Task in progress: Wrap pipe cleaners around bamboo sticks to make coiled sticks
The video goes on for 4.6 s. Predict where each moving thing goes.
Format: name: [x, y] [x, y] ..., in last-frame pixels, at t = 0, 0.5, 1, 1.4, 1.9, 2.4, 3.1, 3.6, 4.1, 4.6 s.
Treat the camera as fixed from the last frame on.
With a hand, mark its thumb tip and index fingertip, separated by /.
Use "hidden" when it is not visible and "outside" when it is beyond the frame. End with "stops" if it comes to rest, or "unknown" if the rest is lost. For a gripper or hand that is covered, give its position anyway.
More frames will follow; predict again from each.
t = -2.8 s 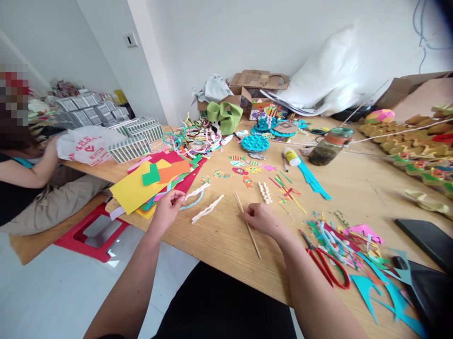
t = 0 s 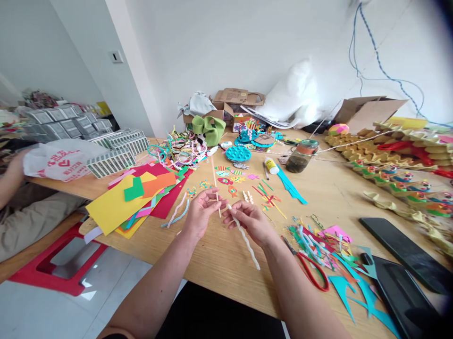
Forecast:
thin bamboo stick: [216, 186] [205, 195] [221, 206] [219, 226] [218, 223] [216, 223] [214, 222] [216, 219] [220, 201] [216, 220]
white wavy pipe cleaner: [244, 236] [258, 241] [253, 230] [265, 233] [261, 232] [256, 233] [232, 205] [259, 237] [231, 204] [260, 234]
left hand: [223, 203]/[219, 189] [217, 206]/[217, 194] [230, 206]/[231, 208] [244, 208]/[245, 200] [238, 206]/[241, 200] [233, 201]/[236, 197] [232, 201]/[228, 208] [232, 201]/[229, 208] [232, 202]/[228, 210] [240, 207]/[236, 214]
right hand: [233, 211]/[231, 213] [235, 208]/[236, 213] [246, 200]/[245, 203] [245, 202]/[245, 208] [242, 202]/[243, 209] [240, 200]/[241, 206] [235, 210]/[230, 210] [236, 208]/[237, 212] [233, 208]/[229, 209] [242, 212]/[241, 217]

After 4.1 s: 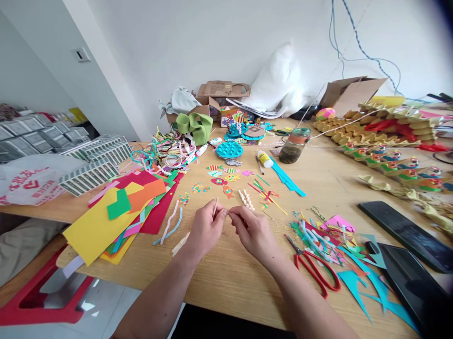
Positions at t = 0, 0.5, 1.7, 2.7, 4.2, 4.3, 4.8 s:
thin bamboo stick: [214, 210] [213, 235] hidden [187, 257] [185, 255] [185, 257] hidden
white wavy pipe cleaner: [227, 212] [264, 245] [237, 214] [261, 252] [227, 213] [227, 214] [245, 247]
left hand: [228, 210]/[225, 219] [238, 216]/[234, 223] [237, 224]/[238, 214] [224, 221]/[234, 208] [225, 214]/[225, 219] [224, 215]/[226, 220] [223, 214]/[222, 213]
right hand: [230, 217]/[225, 217] [241, 222]/[240, 226] [237, 220]/[236, 223] [233, 214]/[238, 225] [229, 218]/[232, 225] [228, 218]/[233, 226] [231, 222]/[227, 214]

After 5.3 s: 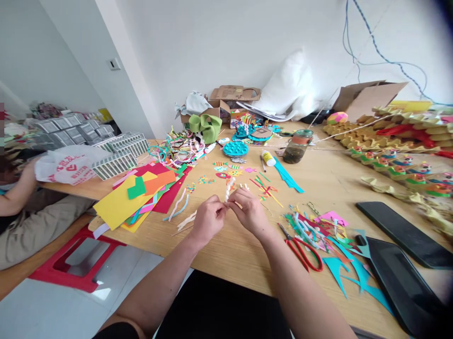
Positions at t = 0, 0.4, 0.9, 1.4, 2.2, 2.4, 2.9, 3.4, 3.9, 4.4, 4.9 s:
thin bamboo stick: hidden hidden hidden hidden [238, 221] [239, 218] [223, 234] [252, 232] [238, 190] hidden hidden
white wavy pipe cleaner: [229, 188] [228, 181] [231, 192] [224, 200] [240, 223] [243, 222] [224, 199] [225, 179] [226, 164] [230, 165] [232, 164]
left hand: [226, 207]/[229, 215] [227, 211]/[231, 217] [229, 213]/[232, 216] [223, 203]/[226, 205] [222, 200]/[224, 206] [225, 201]/[227, 203] [228, 195]/[230, 201] [224, 192]/[225, 195] [222, 180]/[223, 181] [223, 184]/[224, 187] [220, 183]/[219, 186]
right hand: [227, 202]/[227, 207] [226, 201]/[230, 204] [228, 203]/[234, 208] [226, 202]/[222, 204] [224, 197]/[226, 202] [226, 197]/[229, 201] [224, 196]/[227, 203] [225, 188]/[222, 179] [239, 184]/[236, 186] [225, 179]/[227, 184] [223, 178]/[227, 184]

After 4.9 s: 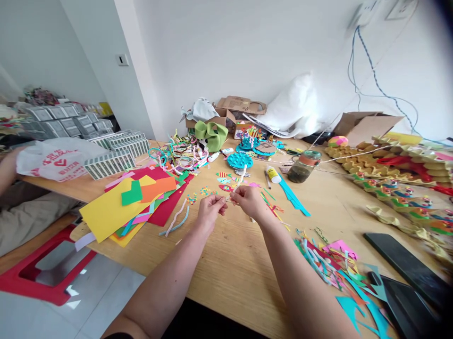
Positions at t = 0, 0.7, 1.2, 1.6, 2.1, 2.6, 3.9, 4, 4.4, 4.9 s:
white wavy pipe cleaner: [241, 179] [224, 188] [228, 187] [227, 188] [228, 186] [234, 181] [231, 195] [232, 195] [233, 193] [237, 202]
left hand: [227, 199]/[225, 202] [217, 194]/[216, 201] [221, 194]/[220, 201] [222, 193]/[221, 200] [222, 194]/[220, 199] [223, 194]/[222, 199] [224, 200]/[227, 198] [223, 200]/[227, 198] [213, 193]/[217, 190] [217, 197]/[221, 191]
right hand: [231, 194]/[234, 201] [223, 198]/[223, 201] [226, 196]/[227, 203] [226, 196]/[227, 203] [227, 197]/[229, 204] [227, 195]/[231, 202] [227, 200]/[224, 204] [226, 200]/[223, 203] [217, 200]/[224, 200] [222, 194]/[221, 198]

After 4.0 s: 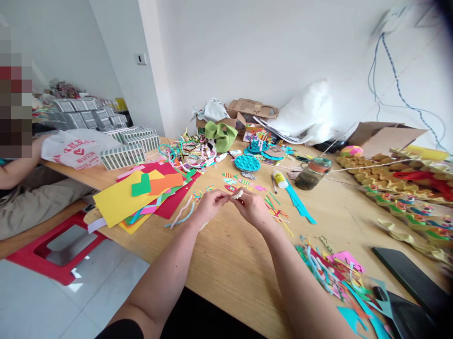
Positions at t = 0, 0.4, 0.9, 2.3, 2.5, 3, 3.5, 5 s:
thin bamboo stick: hidden [247, 183] [249, 182] [251, 179] [253, 185] [254, 177] [249, 178] [247, 177]
white wavy pipe cleaner: [238, 195] [240, 193] [242, 202] [243, 199] [243, 199] stops
left hand: [228, 199]/[232, 197] [219, 190]/[223, 188] [223, 195]/[228, 190] [225, 191]/[223, 199] [223, 191]/[224, 200] [229, 194]/[229, 197] [231, 197]/[230, 199] [232, 200]/[231, 201]

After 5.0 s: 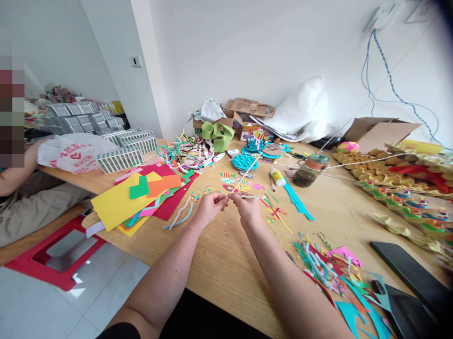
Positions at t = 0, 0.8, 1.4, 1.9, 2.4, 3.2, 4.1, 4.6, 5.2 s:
thin bamboo stick: [243, 176] [246, 176] [242, 176] [233, 170] [237, 173] [238, 168] [246, 170] [240, 170] [238, 173]
right hand: [231, 195]/[234, 199] [230, 195]/[233, 198] [226, 197]/[227, 199] [227, 195]/[224, 194] [230, 200]/[229, 200] [230, 196]/[230, 200] [231, 195]/[232, 200] [230, 197]/[230, 202] [232, 198]/[231, 204]

